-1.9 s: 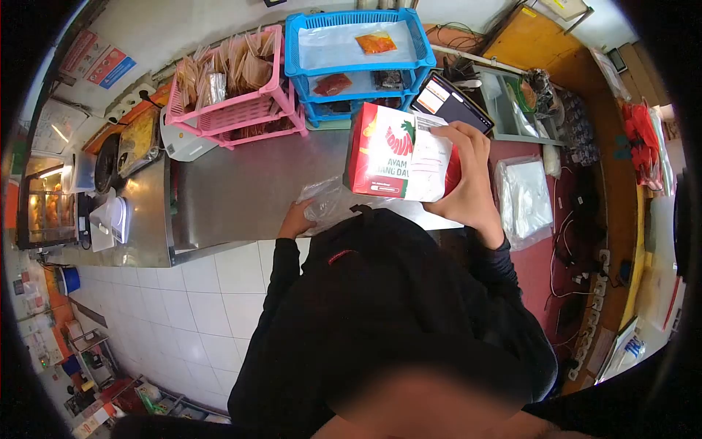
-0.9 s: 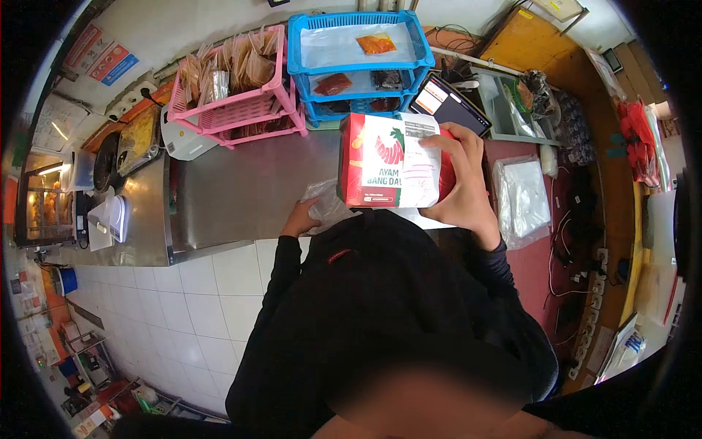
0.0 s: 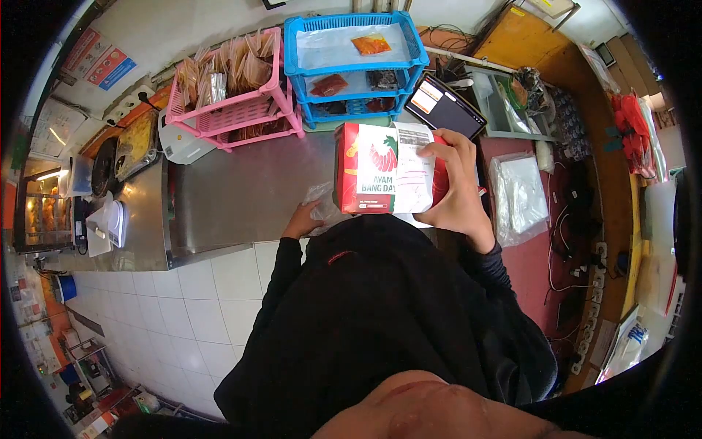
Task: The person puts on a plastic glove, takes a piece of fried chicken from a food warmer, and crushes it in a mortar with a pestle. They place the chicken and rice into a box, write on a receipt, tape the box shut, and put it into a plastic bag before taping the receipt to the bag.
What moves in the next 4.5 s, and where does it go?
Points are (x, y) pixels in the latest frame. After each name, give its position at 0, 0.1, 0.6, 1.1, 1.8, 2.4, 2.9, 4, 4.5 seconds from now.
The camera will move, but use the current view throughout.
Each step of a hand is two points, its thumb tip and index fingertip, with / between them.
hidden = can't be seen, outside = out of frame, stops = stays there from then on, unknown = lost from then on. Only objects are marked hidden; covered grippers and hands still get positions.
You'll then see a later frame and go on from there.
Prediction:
red and white food box with receipt: (389, 168) (390, 167) (384, 166) (376, 178) (377, 165) (372, 166) (357, 140) (377, 118) (344, 152)
clear plastic bag: (322, 205) (322, 205) (413, 220) hidden hidden hidden (402, 188) (403, 140) (372, 187)
left hand: (324, 226)/(320, 200) (324, 227)/(321, 200) (353, 204)/(348, 186) unknown
right hand: (418, 202)/(427, 152) (419, 201)/(428, 151) (410, 195)/(420, 145) (408, 196)/(408, 152) (409, 184)/(410, 141) (401, 181)/(402, 142) (375, 176)/(388, 119) (383, 152)/(423, 108) (359, 188)/(397, 130)

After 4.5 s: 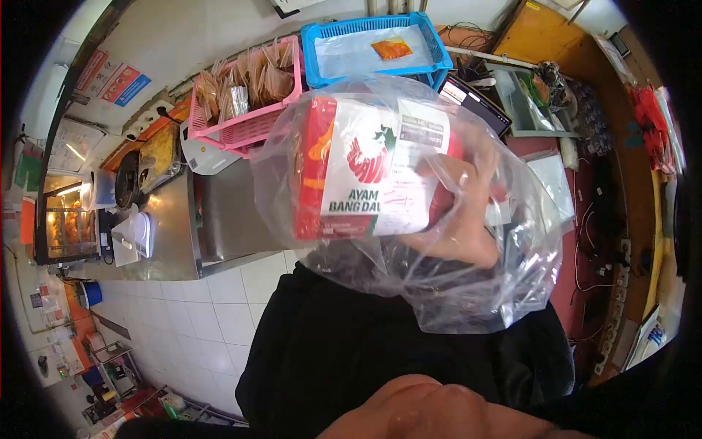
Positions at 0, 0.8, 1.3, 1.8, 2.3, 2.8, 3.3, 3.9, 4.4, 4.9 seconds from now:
red and white food box with receipt: (376, 168) (369, 181) (442, 128) (451, 161) (454, 162) (454, 162) (454, 162) (460, 181) stops
clear plastic bag: (406, 203) (390, 202) (446, 165) (474, 175) (460, 165) (464, 156) (481, 152) (460, 182) stops
small clear plastic packet: hidden hidden hidden hidden (536, 103) (565, 99) (438, 161) hidden hidden hidden
left hand: (364, 177)/(391, 170) (345, 183)/(353, 174) (442, 224)/(438, 217) (471, 172)/(463, 136) (436, 140)/(431, 137) (441, 124)/(437, 126) (479, 155)/(484, 153) (442, 173)/(441, 164) (457, 170)/(455, 158) (460, 173)/(461, 164)
right hand: (395, 210)/(432, 154) (394, 219)/(426, 158) (434, 162)/(467, 140) (483, 165)/(478, 159) (543, 109)/(543, 101) (576, 100)/(578, 101) (431, 165)/(430, 162) (441, 202)/(437, 199) (415, 207)/(412, 202) (421, 207)/(421, 201)

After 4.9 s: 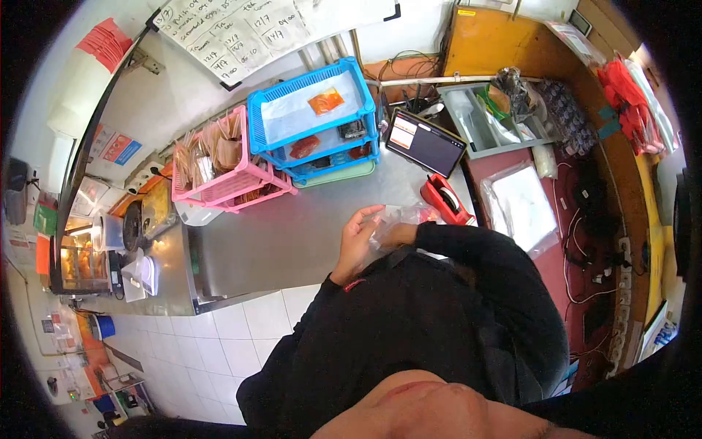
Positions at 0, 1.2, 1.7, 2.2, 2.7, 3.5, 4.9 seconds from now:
red and white food box with receipt: (408, 222) (393, 231) (412, 193) (391, 189) (408, 244) (387, 209) (392, 219)
clear plastic bag: (397, 224) (401, 230) (443, 173) (429, 166) (433, 230) (373, 190) (380, 210)
left hand: (378, 217)/(382, 207) (469, 277)/(476, 236) (373, 195)/(391, 180) (404, 231)/(394, 188) (399, 188)/(398, 163) (369, 201)/(370, 209) (384, 225)/(383, 230)
right hand: (372, 247)/(375, 240) (413, 224)/(416, 202) (431, 153)/(422, 139) (428, 151)/(379, 130) (411, 220)/(395, 190) (457, 131)/(456, 132) (470, 130)/(472, 126)

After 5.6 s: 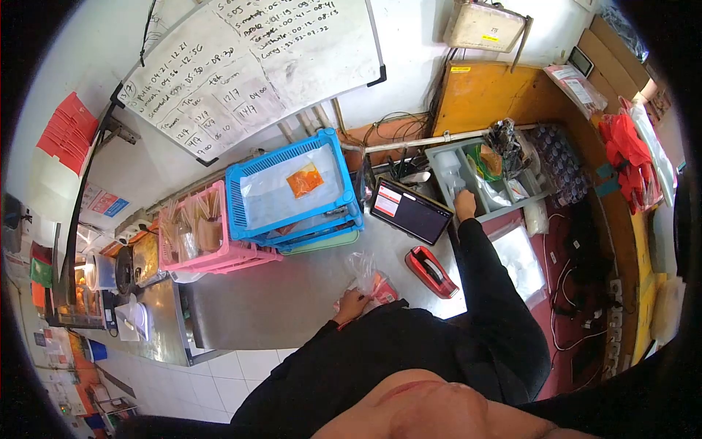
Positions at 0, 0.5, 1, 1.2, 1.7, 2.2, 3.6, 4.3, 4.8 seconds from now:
clear plastic bag: (366, 280) (366, 280) (366, 280) (366, 280) (367, 280) (367, 279) (368, 279) (368, 279) (364, 295)
right hand: (456, 196)/(460, 196) (455, 197)/(457, 198) (454, 196)/(453, 192) (453, 196)/(451, 192) (453, 193)/(451, 191) (453, 192)/(450, 191) (450, 201)/(452, 201) (454, 201)/(456, 203) (379, 262)/(379, 262)

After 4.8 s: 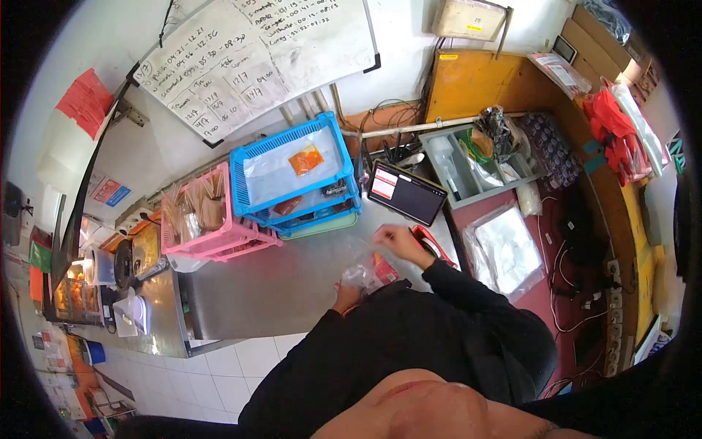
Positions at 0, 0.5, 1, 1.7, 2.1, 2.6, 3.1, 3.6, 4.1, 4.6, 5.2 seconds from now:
left hand: (367, 285)/(365, 278) (370, 279)/(363, 273) (367, 279)/(362, 277) (371, 280)/(365, 277) (366, 287)/(366, 279) (363, 287)/(364, 280) (363, 287)/(358, 276) (368, 288)/(362, 280) (376, 280)/(372, 279) (379, 276)/(374, 277) (371, 280)/(372, 276)
right hand: (377, 238)/(378, 237) (370, 267)/(375, 260) (372, 279)/(377, 268) (375, 277)/(373, 275) (377, 275)/(375, 269) (378, 277)/(373, 272) (377, 278)/(374, 274) (382, 282)/(377, 275) (384, 278)/(381, 273) (384, 276)/(383, 269) (380, 276)/(380, 276)

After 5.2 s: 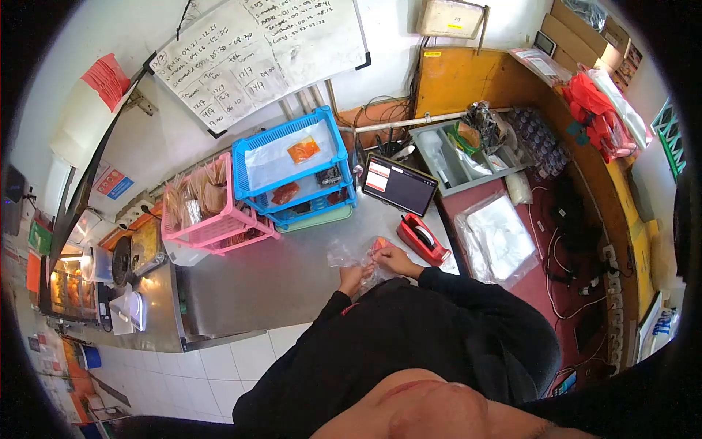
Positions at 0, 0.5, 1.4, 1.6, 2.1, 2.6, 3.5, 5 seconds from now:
red and white food box with receipt: (377, 255) (377, 255) (377, 255) (377, 255) (377, 255) (377, 255) (377, 255) outside
clear plastic bag: (361, 259) (362, 261) (343, 277) (333, 278) (325, 281) (325, 280) (325, 280) outside
left hand: (366, 266)/(367, 263) (364, 266)/(366, 260) (344, 278)/(342, 274) (332, 279)/(328, 276) (308, 287)/(302, 280) (272, 280)/(276, 278) (275, 286)/(277, 284) (532, 405)/(538, 405)
right hand: (375, 260)/(375, 261) (378, 259)/(373, 259) (354, 264)/(354, 264) (359, 272)/(353, 271) (377, 207)/(378, 188) (371, 211)/(376, 186) (330, 267)/(329, 250) outside

